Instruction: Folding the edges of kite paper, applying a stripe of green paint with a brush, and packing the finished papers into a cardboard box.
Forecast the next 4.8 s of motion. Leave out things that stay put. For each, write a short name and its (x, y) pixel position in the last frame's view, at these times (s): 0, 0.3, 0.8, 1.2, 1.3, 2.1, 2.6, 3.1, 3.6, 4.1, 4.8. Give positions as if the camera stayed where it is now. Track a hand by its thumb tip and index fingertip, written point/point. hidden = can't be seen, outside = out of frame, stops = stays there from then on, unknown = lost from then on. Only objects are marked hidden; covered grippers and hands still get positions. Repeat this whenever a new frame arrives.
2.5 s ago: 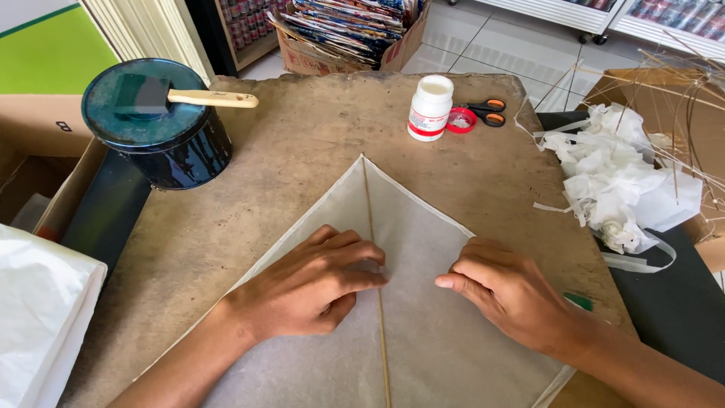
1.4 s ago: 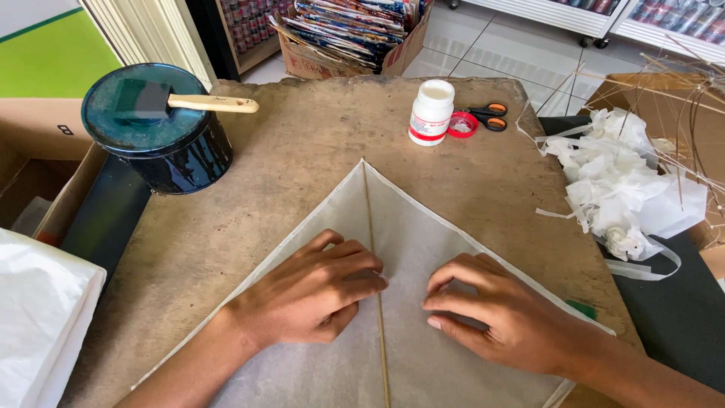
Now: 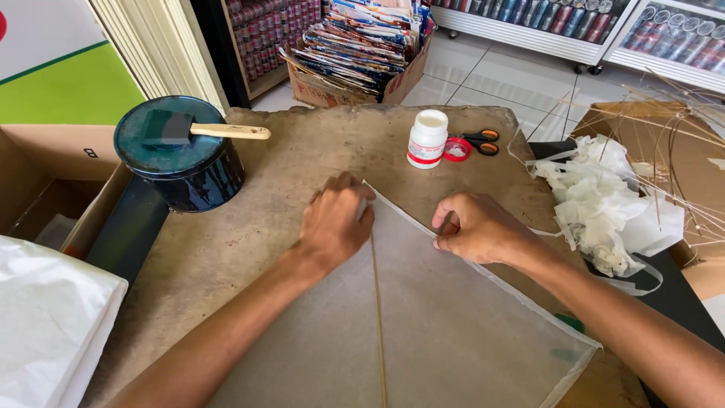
white paper kite: (379, 340) (379, 338) (379, 338) (383, 331) (383, 330) (387, 328) (395, 304) (396, 285) (397, 273) (394, 266) (354, 249)
left hand: (370, 209)/(371, 203) (369, 204)/(353, 193) (367, 205)/(348, 199) (368, 204)/(350, 194) (368, 204)/(349, 193) (371, 198)/(353, 190) (367, 108)/(379, 123) (383, 98)/(403, 100) (389, 93)/(415, 71) (379, 50)/(402, 39) outside
right hand: (441, 249)/(435, 235) (437, 248)/(434, 235) (403, 212)/(400, 198) (376, 186)/(367, 184) (377, 188)/(367, 185) (361, 170)/(366, 161) (388, 106)/(381, 100) (390, 84)/(381, 69) (397, 64)/(387, 45) (397, 38)/(384, 16) outside

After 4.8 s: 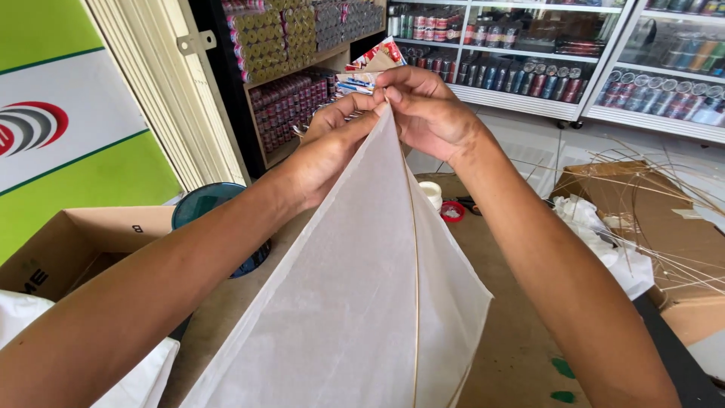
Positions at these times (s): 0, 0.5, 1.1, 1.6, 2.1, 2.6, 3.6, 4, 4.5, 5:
white paper kite: (374, 306) (380, 293) (410, 288) (423, 295) (392, 313) (399, 338) (420, 316) (413, 326) (388, 318) (389, 330)
left hand: (385, 108)/(387, 109) (410, 80)/(417, 78) (415, 70)/(409, 80) (415, 63)/(412, 72) (458, 137)/(465, 138) (508, 206)/(486, 176) (406, 372)/(386, 280) (388, 377)/(376, 279) (359, 378)/(354, 285) (353, 388)/(352, 293)
right hand: (389, 97)/(378, 81) (422, 76)/(415, 45) (429, 93)/(408, 68) (441, 104)/(430, 97) (473, 136)/(469, 131) (508, 193)/(511, 184) (535, 236)/(531, 226) (538, 251)/(528, 237) (538, 273)/(514, 248) (525, 249)/(512, 250)

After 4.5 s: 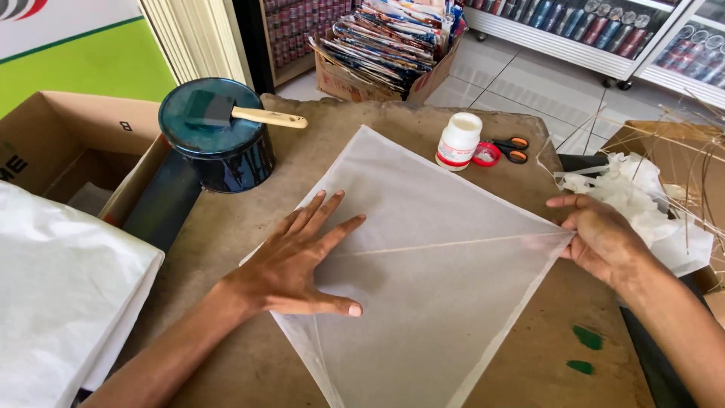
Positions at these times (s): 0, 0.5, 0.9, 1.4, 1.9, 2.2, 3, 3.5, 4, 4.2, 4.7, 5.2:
white paper kite: (397, 258) (398, 271) (396, 274) (393, 277) (388, 275) (390, 275) (392, 276) (393, 276) (396, 276) (393, 274) (398, 276) (401, 275)
left hand: (360, 315)/(365, 218) (352, 324)/(361, 226) (356, 312)/(360, 223) (340, 279)/(349, 217) (318, 233)/(338, 212) (342, 274)/(343, 214) (336, 327)/(347, 215) (338, 287)/(340, 203) (321, 250)/(329, 207) (328, 268)/(331, 211) (308, 230)/(284, 220) (294, 222)/(288, 211)
right hand: (572, 234)/(549, 203) (565, 205)/(548, 205) (450, 277)/(430, 226) (459, 273)/(436, 229) (465, 262)/(451, 216) (458, 270)/(442, 229) (455, 285)/(438, 231) (457, 285)/(441, 228) (464, 272)/(454, 220) (462, 274)/(452, 222) (478, 252)/(477, 204) (499, 230)/(488, 206)

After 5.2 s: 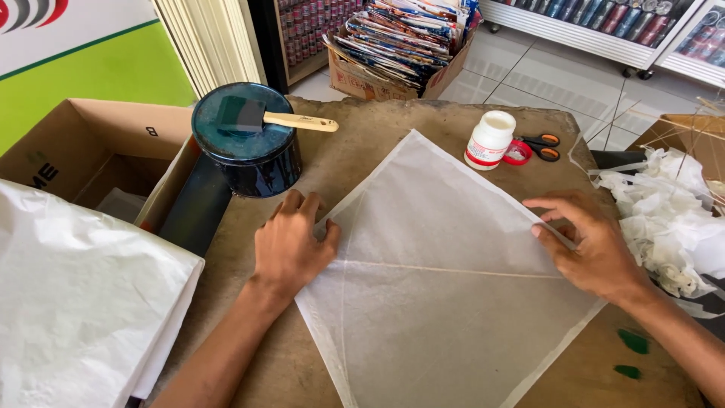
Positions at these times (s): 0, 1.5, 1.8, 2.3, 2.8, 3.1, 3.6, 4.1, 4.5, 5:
foam brush with wooden handle: (278, 118) (278, 118) (278, 118) (274, 117) (274, 90) (295, 86) (327, 102) (384, 130) (398, 189) (375, 233)
left hand: (326, 224)/(319, 213) (371, 289)/(368, 230) (369, 285)/(366, 233) (361, 279)/(349, 251) (359, 276)/(346, 251) (357, 275)/(346, 252) (354, 275)/(351, 247) (339, 280)/(347, 261) (300, 280)/(305, 256) (281, 282)/(296, 252)
right hand: (536, 228)/(524, 204) (411, 280)/(398, 247) (405, 235)/(388, 215) (317, 138)/(302, 104) (304, 95)/(299, 84) (331, 92)/(324, 87) (361, 108)/(354, 103) (415, 135)/(411, 137) (425, 190)/(425, 184) (405, 232)/(402, 217)

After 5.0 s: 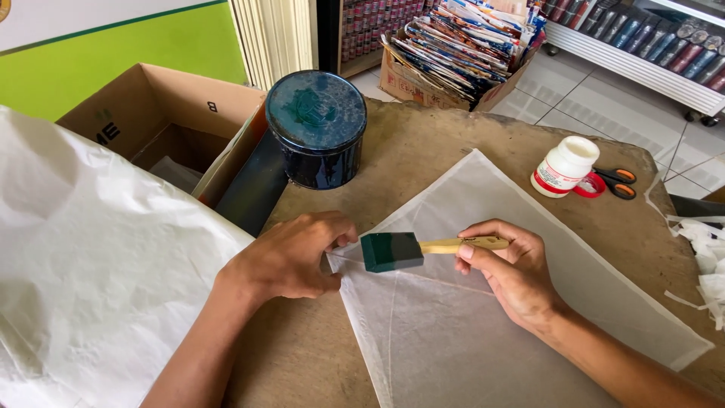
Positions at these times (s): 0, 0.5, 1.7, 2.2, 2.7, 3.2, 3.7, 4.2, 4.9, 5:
white paper kite: (489, 299) (481, 296) (481, 293) (479, 290) (476, 293) (476, 293) (481, 292) stops
foam brush with wooden handle: (433, 247) (413, 251) (395, 253) (392, 252) (390, 251) (390, 251) (389, 252) (394, 255) (421, 258) (428, 257)
left hand: (332, 283)/(349, 253) (329, 284)/(351, 242) (313, 256)/(339, 229) (313, 256)/(323, 236) (314, 253)/(317, 242) (310, 255)/(314, 245) (309, 250)/(327, 251) stops
right hand: (462, 251)/(460, 235) (438, 258)/(441, 241) (417, 265)/(420, 246) (419, 260)/(420, 248) (418, 257)/(418, 246) (416, 259)/(417, 248) (413, 264)/(409, 250) (413, 264)/(408, 251) (441, 268)/(434, 254) (449, 270)/(440, 255)

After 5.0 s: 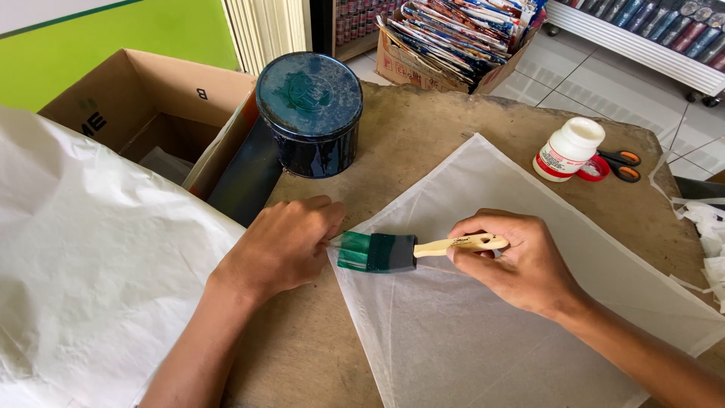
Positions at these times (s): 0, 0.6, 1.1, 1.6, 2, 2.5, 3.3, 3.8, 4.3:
white paper kite: (491, 286) (495, 288) (491, 290) (495, 291) (500, 295) (490, 292) (471, 289) (474, 292) (483, 291)
foam brush with wooden handle: (432, 247) (459, 253) (477, 258) (480, 261) (496, 266) (542, 279) (628, 305) (672, 318) (673, 319)
left hand: (310, 243)/(325, 243) (393, 324)/(367, 233) (386, 323)/(387, 227) (415, 341)/(452, 223) (421, 342)/(450, 221) (412, 342)/(446, 222) (397, 338)/(439, 217) (429, 351)/(478, 217) (568, 397)/(617, 265)
right hand: (452, 259)/(443, 245) (480, 259)/(474, 255) (498, 266)/(492, 264) (501, 267)/(496, 267) (518, 275)/(512, 272) (565, 288)/(561, 285) (653, 316)/(644, 311) (695, 330)/(690, 329) (695, 331)/(689, 326)

